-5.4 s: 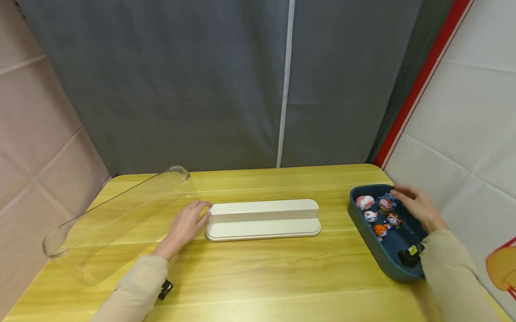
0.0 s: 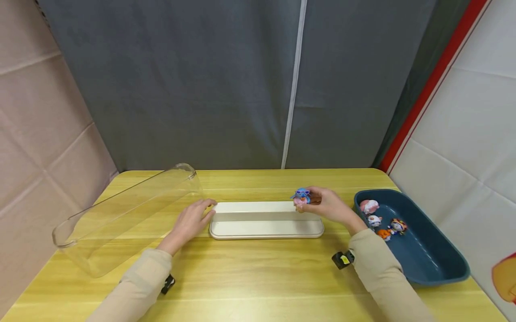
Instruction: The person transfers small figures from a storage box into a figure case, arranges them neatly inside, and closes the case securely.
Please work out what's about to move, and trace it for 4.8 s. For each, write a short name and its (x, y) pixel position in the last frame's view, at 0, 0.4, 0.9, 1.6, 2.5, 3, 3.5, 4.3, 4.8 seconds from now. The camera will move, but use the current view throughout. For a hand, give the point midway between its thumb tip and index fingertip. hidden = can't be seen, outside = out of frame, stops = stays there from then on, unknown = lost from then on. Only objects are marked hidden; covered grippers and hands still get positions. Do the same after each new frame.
blue and pink figure: (302, 198) (288, 202) (270, 207) (250, 213) (236, 218) (233, 219) stops
right hand: (299, 201) (286, 207) (267, 212) (246, 218) (231, 223) (228, 224) (226, 224) (228, 222) (245, 221)

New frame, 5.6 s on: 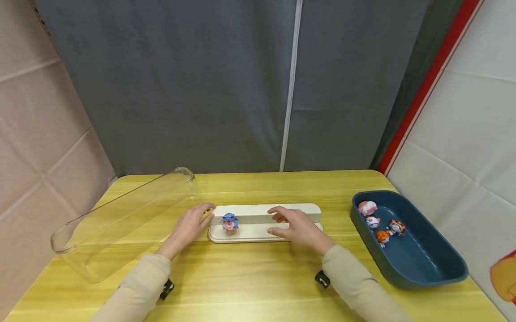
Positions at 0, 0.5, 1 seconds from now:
right hand: (267, 224) (281, 213) (295, 203)

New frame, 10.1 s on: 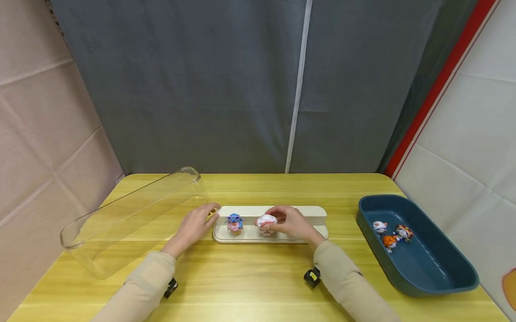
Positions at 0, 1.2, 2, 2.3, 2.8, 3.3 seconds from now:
right hand: (265, 223) (258, 225) (269, 221) (283, 218) (314, 208) (349, 196)

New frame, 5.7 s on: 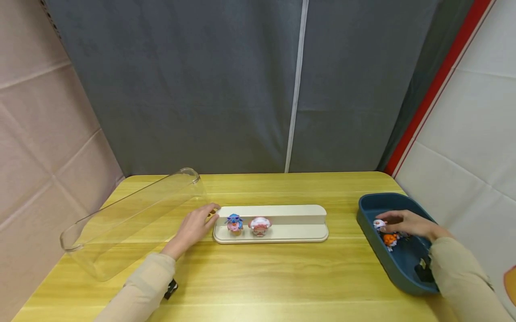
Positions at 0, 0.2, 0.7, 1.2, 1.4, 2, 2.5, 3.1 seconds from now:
small white-headed figure: (380, 224) (380, 224) (379, 225) (381, 219) (383, 215) (379, 206) (370, 200) hidden
right hand: (382, 225) (382, 226) (382, 225) (384, 219) (386, 215) (383, 206) (373, 201) unknown

